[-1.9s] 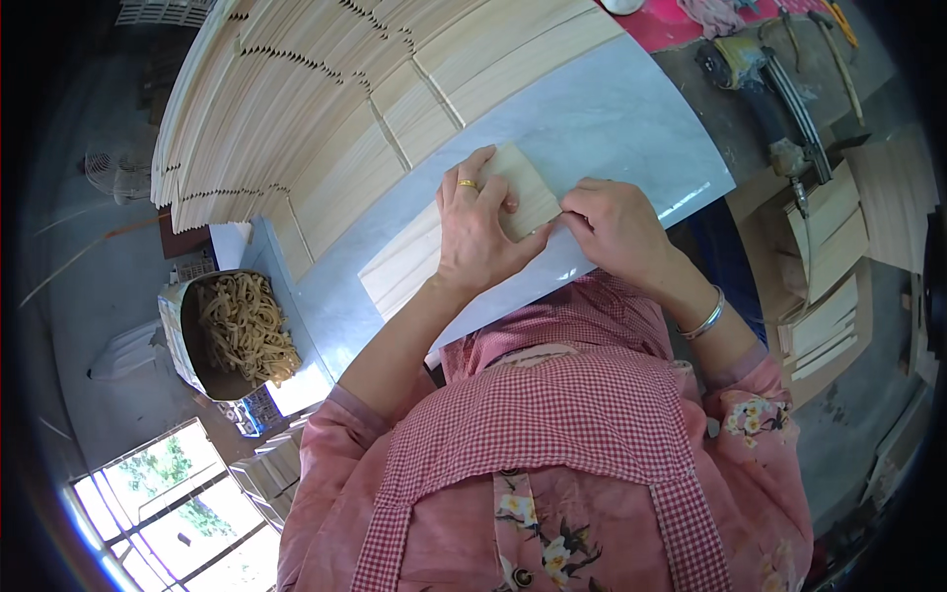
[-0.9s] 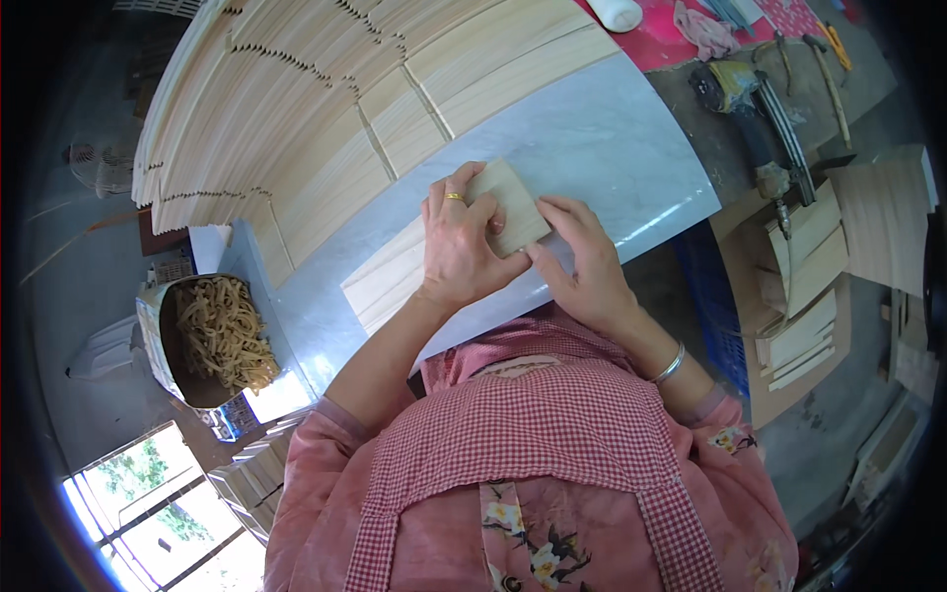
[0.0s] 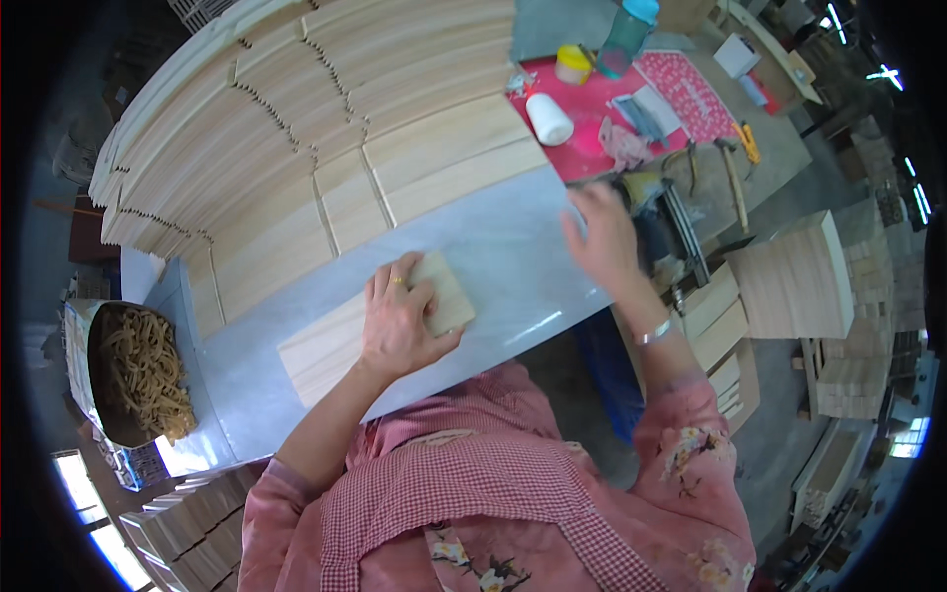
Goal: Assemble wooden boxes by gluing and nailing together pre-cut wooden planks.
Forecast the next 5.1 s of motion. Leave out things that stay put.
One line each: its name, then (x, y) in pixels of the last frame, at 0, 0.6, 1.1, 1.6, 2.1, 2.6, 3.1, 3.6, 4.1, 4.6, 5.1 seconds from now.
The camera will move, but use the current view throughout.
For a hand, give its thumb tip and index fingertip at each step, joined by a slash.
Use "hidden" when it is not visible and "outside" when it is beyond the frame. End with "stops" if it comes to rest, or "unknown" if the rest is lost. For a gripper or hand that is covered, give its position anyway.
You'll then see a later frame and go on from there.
yellow pneumatic nail gun: (654, 219) (654, 219) (647, 198) (550, 311) (500, 340) (502, 335) (494, 331) (478, 299) (472, 297) (444, 257) (436, 254)
left hand: (454, 325)/(429, 313) (459, 326)/(434, 314) (465, 313)/(443, 291) (466, 310)/(447, 274) (469, 311)/(453, 274) (468, 309)/(453, 272) (465, 304)/(442, 269) (470, 315)/(446, 276) (470, 316)/(446, 277) (467, 311)/(442, 276) (474, 318)/(444, 276)
right hand: (568, 216)/(573, 205) (620, 124)/(625, 118) (654, 225)/(672, 212) (587, 328)/(600, 317) (550, 355)/(558, 343) (549, 356)/(559, 340) (545, 352)/(554, 338) (532, 316)/(545, 313) (526, 317)/(540, 312) (506, 276)/(524, 271) (496, 275)/(513, 273)

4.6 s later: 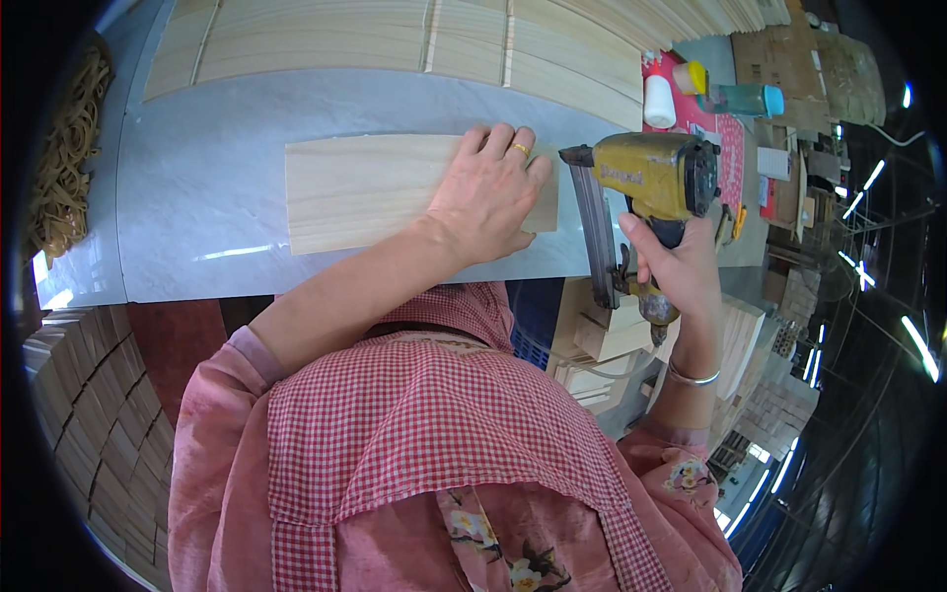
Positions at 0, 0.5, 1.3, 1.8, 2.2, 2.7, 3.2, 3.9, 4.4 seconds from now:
wooden box with base panel: (420, 189) (420, 189) (505, 178) (514, 178) (507, 181) (507, 182) (506, 186) (470, 174) (470, 174)
yellow pneumatic nail gun: (642, 188) (638, 184) (639, 250) (633, 250) (634, 253) (549, 264) (550, 269) (545, 223) (538, 204)
left hand: (522, 213)/(527, 167) (524, 223)/(526, 168) (443, 203)/(455, 125) (449, 207)/(463, 124) (437, 192)/(458, 119) (420, 217)/(463, 126) (421, 217)/(470, 130) (382, 183)/(393, 93) (321, 136)/(309, 81)
right hand: (625, 221)/(632, 225) (619, 215)/(623, 219) (619, 281)/(624, 278) (613, 281)/(618, 283) (607, 285)/(615, 274) (530, 312)/(536, 283) (525, 314)/(534, 282) (512, 276)/(518, 242) (521, 255)/(531, 224)

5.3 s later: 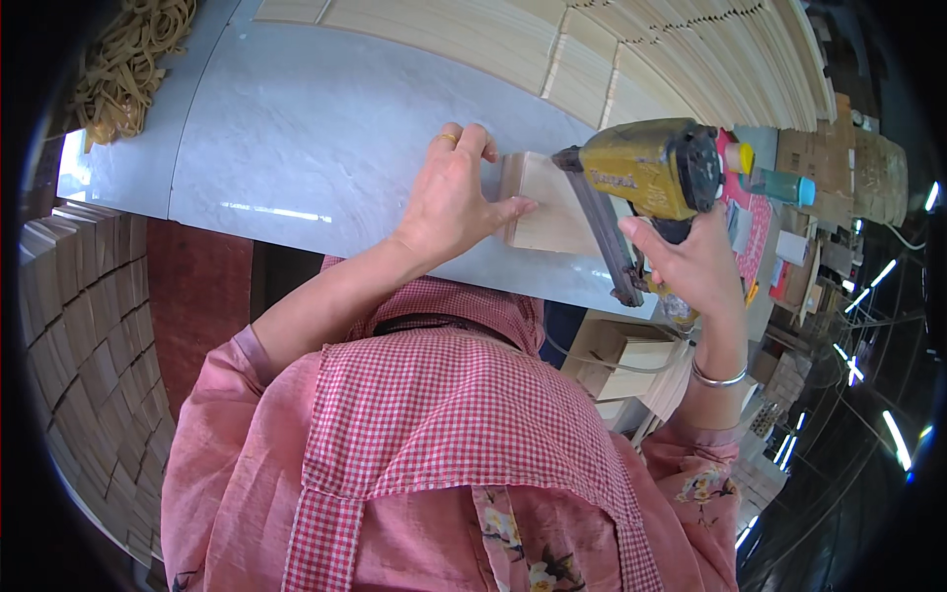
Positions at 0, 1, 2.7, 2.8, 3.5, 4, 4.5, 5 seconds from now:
wooden box with base panel: (574, 207) (595, 215) hidden hidden hidden hidden hidden hidden
yellow pneumatic nail gun: (642, 181) (690, 218) hidden hidden hidden (694, 248) stops
folding wooden box frame: hidden hidden hidden hidden hidden (486, 69) (474, 69) (530, 79)
left hand: (517, 205)/(489, 164) (574, 241)/(591, 201) unknown
right hand: (633, 225)/(644, 205) (672, 249)/(676, 245) (694, 247)/(714, 239) (697, 247)/(717, 240) (695, 208)/(704, 200) (637, 169)/(651, 136) (651, 188)/(653, 164) (641, 189)/(643, 168)

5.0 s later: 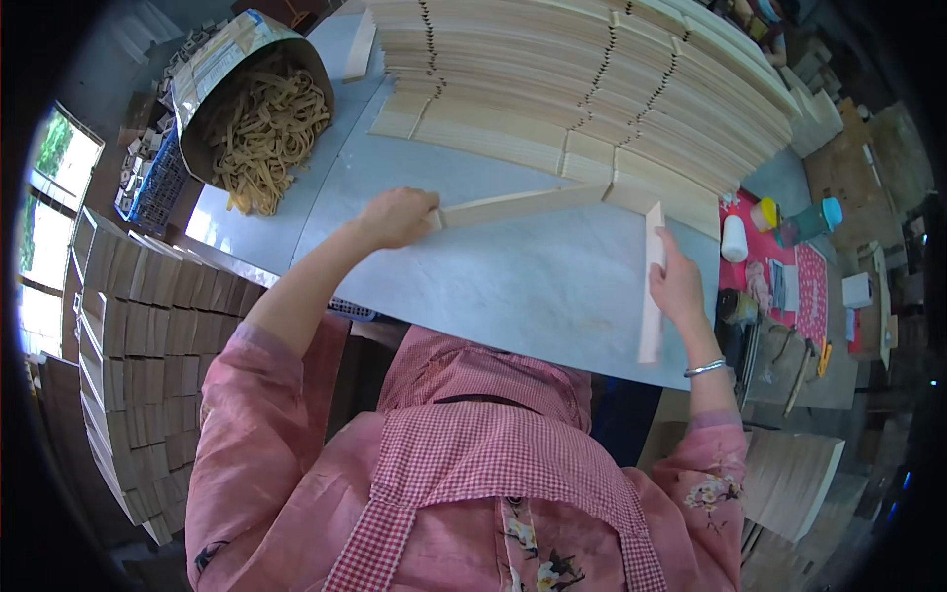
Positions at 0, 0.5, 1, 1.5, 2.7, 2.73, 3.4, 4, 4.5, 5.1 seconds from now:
folding wooden box frame: (562, 200) (524, 244) (527, 258) (531, 260) (491, 287) (484, 287) (544, 293) (559, 290) (551, 285) (532, 292)
tan rubber band: hidden hidden hidden hidden (321, 159) (322, 160) (494, 177) (491, 223) (525, 279) (527, 328)
left hand: (418, 220)/(423, 213) (433, 222)/(445, 211) (445, 238)/(447, 204) (432, 283)/(442, 201) (446, 299)/(457, 259) (446, 299)/(456, 259) (457, 303)/(461, 231) (458, 311)/(466, 242) (454, 305)/(462, 234) (444, 307)/(456, 237)
right hand: (661, 266)/(660, 247) (534, 288)/(540, 279) (518, 295)/(528, 285) (470, 288)/(452, 261) (319, 177)/(317, 174) (318, 177)/(317, 175) (481, 149)/(485, 145) (476, 272)/(473, 267) (512, 353)/(515, 345) (639, 325)/(641, 287)

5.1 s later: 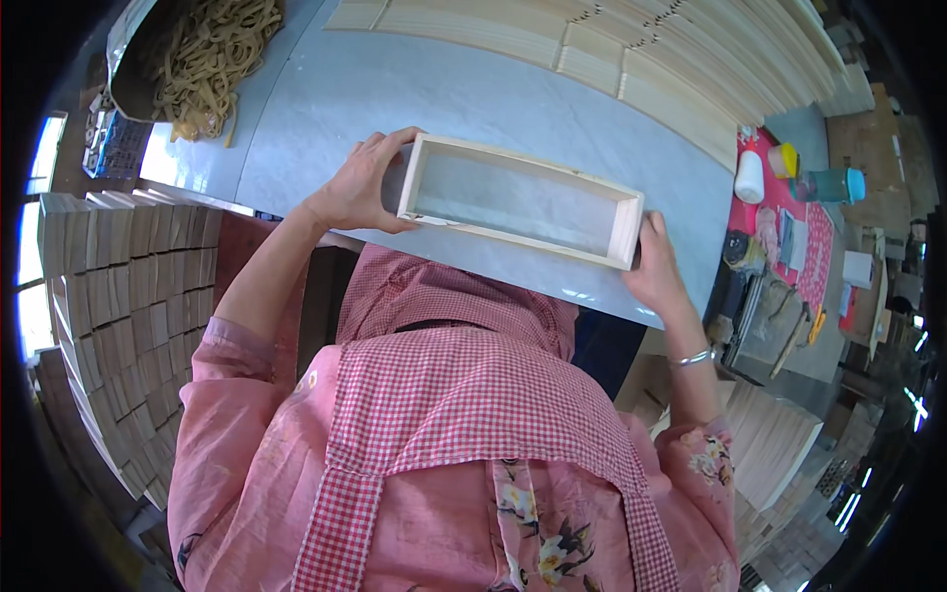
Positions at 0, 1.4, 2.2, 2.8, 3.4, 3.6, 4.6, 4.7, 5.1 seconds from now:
folding wooden box frame: (519, 201) (524, 211) (526, 213) (576, 183) stops
tan rubber band: (511, 244) hidden hidden (484, 140) stops
white glue bottle with red nozzle: (749, 175) (749, 175) (777, 190) (584, 226) (571, 195) (576, 174) (679, 232) (688, 242) (714, 272)
left hand: (413, 218)/(429, 136) (395, 202)/(401, 172) (409, 219)/(407, 184) (474, 192)/(476, 158) (475, 193)/(477, 160) (475, 195)/(476, 163) (471, 191)/(473, 158) stops
right hand: (639, 255)/(645, 212) (632, 255)/(649, 226) (767, 190)/(781, 205) (580, 244)/(627, 202) (558, 211)/(607, 170) (562, 188)/(612, 151) (666, 237)/(713, 225) (677, 248)/(722, 238) (704, 274)/(745, 270)

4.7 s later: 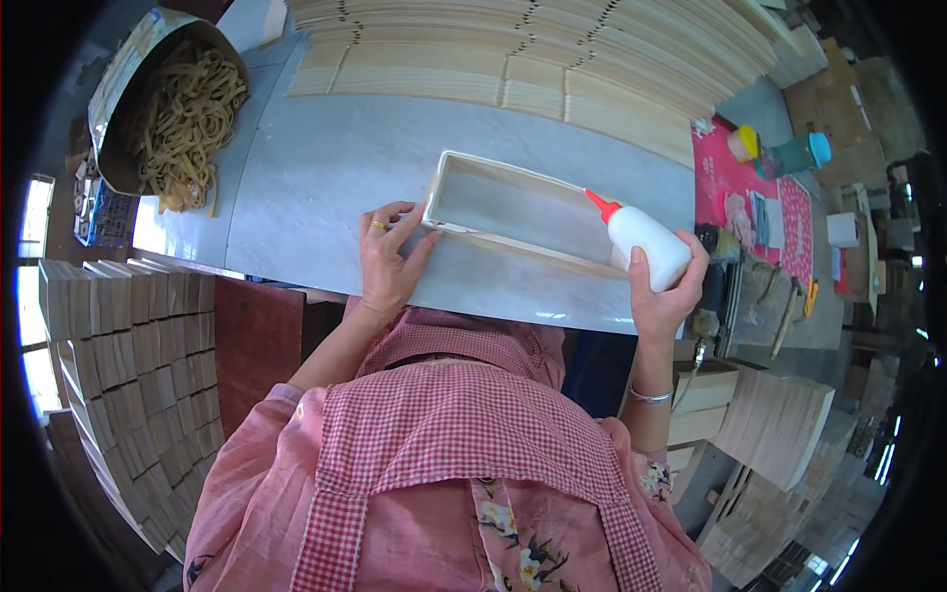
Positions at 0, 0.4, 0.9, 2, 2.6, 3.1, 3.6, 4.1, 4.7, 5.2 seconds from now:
folding wooden box frame: (525, 213) (531, 213) (532, 214) (532, 211) (532, 212) (534, 209) (524, 219) (489, 207) (482, 188) (498, 192)
white glue bottle with red nozzle: (647, 244) (683, 268) (687, 302) (541, 281) (640, 326) (677, 336) (734, 177) (706, 166) stops
thin flat wooden panel: hidden hidden hidden hidden hidden hidden (727, 391) (727, 391) (706, 387) (709, 400)
left hand: (433, 236)/(429, 205) (430, 234)/(425, 204) (430, 232)/(424, 204) (437, 232)/(432, 202) (431, 232)/(427, 205) (429, 229)/(424, 203) (417, 240)/(412, 217) (395, 227)/(388, 207) (387, 207)/(376, 192) (399, 213)/(389, 194)
right hand: (636, 253)/(679, 233) (670, 272)/(710, 258) (676, 304)/(715, 291) (534, 289)/(579, 256) (631, 330)/(673, 314) (668, 340)/(703, 332) (722, 181)/(743, 189) (730, 224)/(734, 231) (685, 375)/(680, 407) (687, 385)/(684, 413)

